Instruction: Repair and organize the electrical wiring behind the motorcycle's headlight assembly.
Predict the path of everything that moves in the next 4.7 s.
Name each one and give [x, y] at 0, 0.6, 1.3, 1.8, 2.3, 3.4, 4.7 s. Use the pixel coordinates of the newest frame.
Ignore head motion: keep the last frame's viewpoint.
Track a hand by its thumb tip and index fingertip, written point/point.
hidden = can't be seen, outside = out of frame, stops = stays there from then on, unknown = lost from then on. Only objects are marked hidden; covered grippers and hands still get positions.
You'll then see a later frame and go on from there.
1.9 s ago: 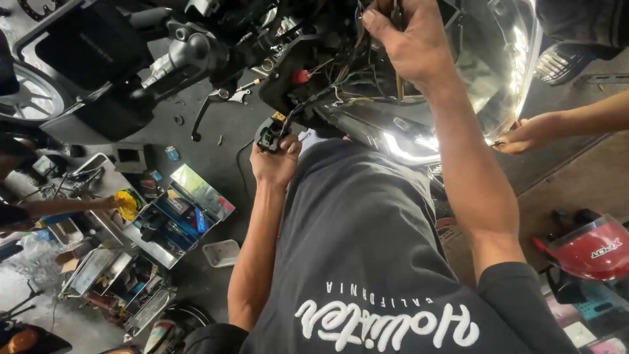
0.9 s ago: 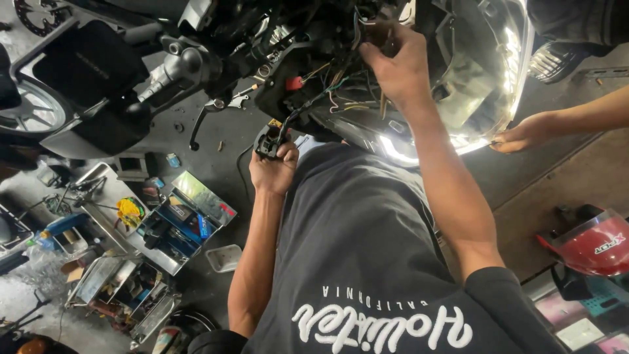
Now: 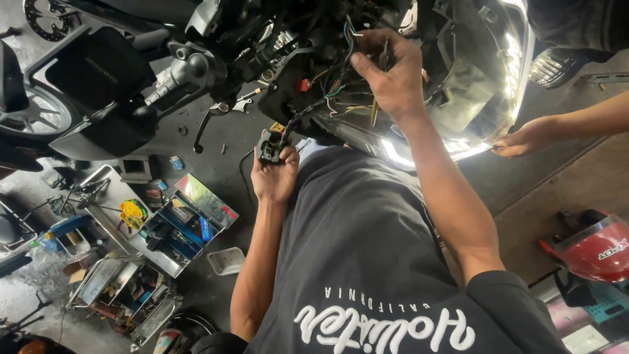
yellow-handled pliers: [380, 81] [381, 81] [380, 81] [381, 81] [380, 81] [386, 86] [400, 86]
left hand: [259, 145]/[264, 130] [262, 145]/[263, 131] [251, 148]/[249, 132] [249, 147]/[248, 131] [250, 145]/[251, 136] stops
right hand: [348, 56]/[355, 42] [348, 55]/[354, 43] [350, 55]/[355, 44] [350, 54]/[356, 41] [351, 55]/[354, 43] [359, 65]/[356, 47] [374, 66]/[365, 44]

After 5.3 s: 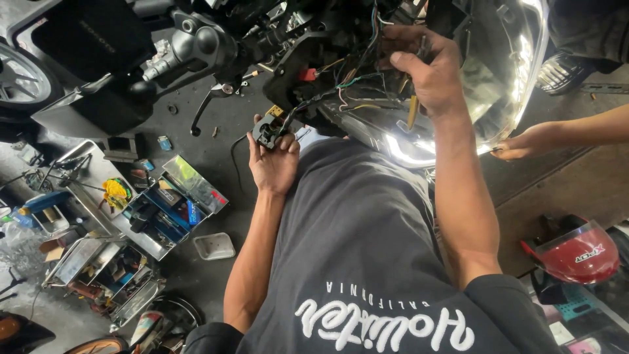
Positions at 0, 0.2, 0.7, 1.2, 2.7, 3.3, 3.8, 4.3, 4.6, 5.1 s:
black handlebar switch housing: [268, 131] [269, 132] [270, 131] [269, 131] [293, 141] stops
yellow-handled pliers: [419, 79] [416, 79] [406, 72] [406, 71] [417, 80] [415, 93] [408, 108] [403, 103] stops
black-sleeved bundle of colored wires: [375, 31] [375, 32] [377, 25] [377, 26] [377, 30] [377, 36] [377, 36] [373, 46] stops
left hand: [250, 132]/[257, 117] [253, 133]/[261, 116] [254, 132]/[262, 115] [253, 132]/[268, 118] [353, 82]/[360, 74] [349, 81]/[357, 72] [352, 84]/[358, 80] [365, 74]/[370, 54] [363, 73]/[369, 57] [367, 77]/[370, 55]
right hand: [389, 54]/[383, 34] [388, 54]/[383, 34] [386, 31]/[386, 24] [388, 28]/[386, 28] [398, 41]/[392, 34] [392, 77]/[390, 73] [393, 66]/[389, 58] [378, 79]/[381, 55] [388, 73]/[382, 58] [391, 72]/[380, 59]

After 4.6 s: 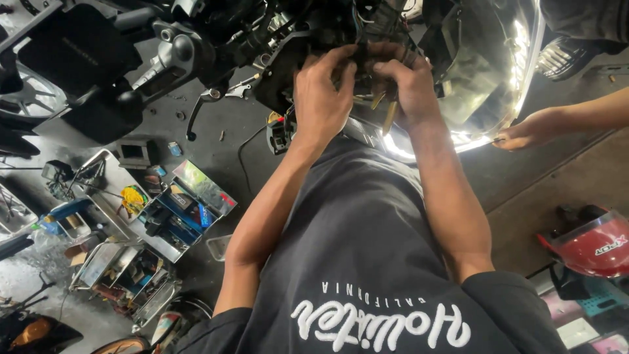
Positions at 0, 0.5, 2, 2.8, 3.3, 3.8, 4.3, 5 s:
yellow-handled pliers: [391, 98] [394, 96] [431, 87] [424, 76] [387, 41] [381, 32] [396, 44] [385, 34]
left hand: [349, 66]/[355, 49] [354, 70]/[356, 47] [355, 64]/[359, 56] [357, 56]/[361, 61] [352, 58]/[361, 66] [361, 64]/[367, 72] [365, 62]/[368, 67] [368, 66]/[372, 67]
right hand: [377, 64]/[369, 50] [380, 63]/[368, 50] [453, 62]/[429, 59] [403, 65]/[399, 58] [359, 42]/[363, 52] [368, 39]/[374, 49] [380, 42]/[378, 41] [375, 38]/[377, 42]

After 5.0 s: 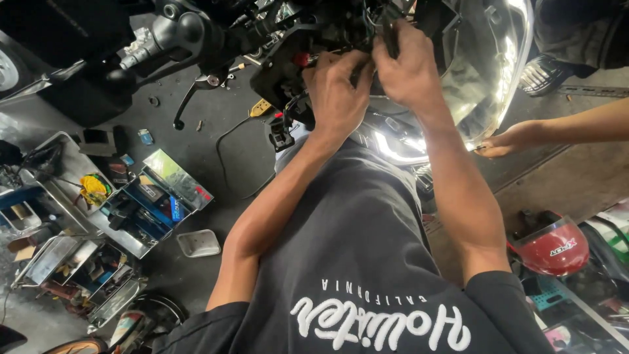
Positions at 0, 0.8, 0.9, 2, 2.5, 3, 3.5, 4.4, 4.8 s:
yellow-handled pliers: [389, 33] [396, 35] [395, 36] [396, 32] [394, 50] [388, 52] [386, 52] [402, 47] [395, 42]
left hand: [371, 64]/[374, 65] [372, 63]/[374, 60] [372, 63]/[374, 60] [373, 59]/[370, 66] [376, 37]/[372, 36] [356, 35]/[364, 37] [359, 32]/[359, 36] [367, 48]/[368, 35] [368, 49]/[368, 37]
right hand: [379, 36]/[379, 41] [371, 39]/[375, 43] [369, 38]/[376, 46] [375, 49]/[371, 45] [363, 51]/[369, 42] [372, 50]/[366, 47] [367, 49]/[368, 50] [378, 45]/[376, 43] [369, 35]/[374, 47]

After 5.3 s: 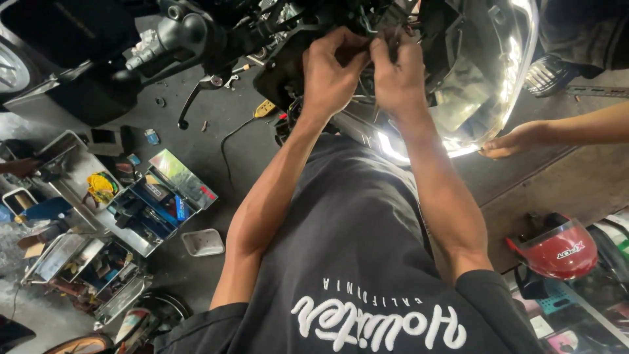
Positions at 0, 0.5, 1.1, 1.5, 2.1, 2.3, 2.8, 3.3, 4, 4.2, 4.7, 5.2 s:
yellow-handled pliers: [393, 47] [386, 61] [401, 74] [387, 62] [406, 72] [407, 57] [397, 54] [400, 58] [401, 74] [399, 75] [403, 53] [384, 75]
left hand: [371, 49]/[369, 51] [364, 49]/[367, 51] [369, 51]/[367, 56] [365, 49]/[368, 56] [375, 44]/[373, 38] [370, 41]/[371, 43] [364, 37]/[367, 34] [358, 32]/[360, 33] [371, 66]/[370, 32] [375, 59]/[372, 25] [370, 55]/[372, 26] [360, 55]/[368, 33]
right hand: [375, 38]/[374, 50] [376, 48]/[372, 53] [380, 45]/[376, 47] [370, 44]/[375, 49] [381, 49]/[376, 42] [372, 49]/[370, 38] [364, 43]/[368, 31] [364, 46]/[367, 29] [372, 44]/[376, 29] [367, 45]/[370, 39] [381, 43]/[380, 52] [369, 59]/[370, 67]

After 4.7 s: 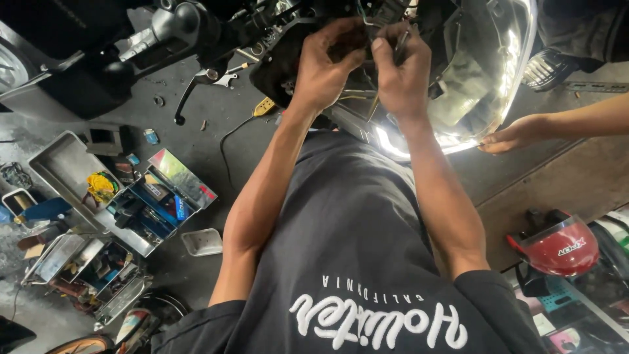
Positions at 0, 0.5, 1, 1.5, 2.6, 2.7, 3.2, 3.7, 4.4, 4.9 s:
yellow-handled pliers: [399, 49] [381, 71] [399, 74] [393, 83] [394, 72] [393, 71] [393, 70] [388, 60] [401, 79] [394, 73]
left hand: [367, 52]/[368, 22] [357, 52]/[365, 29] [359, 43]/[357, 41] [349, 31]/[354, 32] [355, 39]/[357, 23] [355, 38]/[359, 19] [353, 33]/[359, 20] [361, 53]/[357, 30] [372, 47]/[361, 33] [351, 30]/[354, 28]
right hand: [377, 39]/[376, 49] [365, 56]/[366, 64] [378, 43]/[371, 39] [364, 44]/[351, 25] [363, 44]/[360, 25] [361, 42]/[358, 27] [360, 42]/[359, 27] [366, 37]/[374, 43] [366, 70]/[375, 77] [366, 43]/[360, 33]

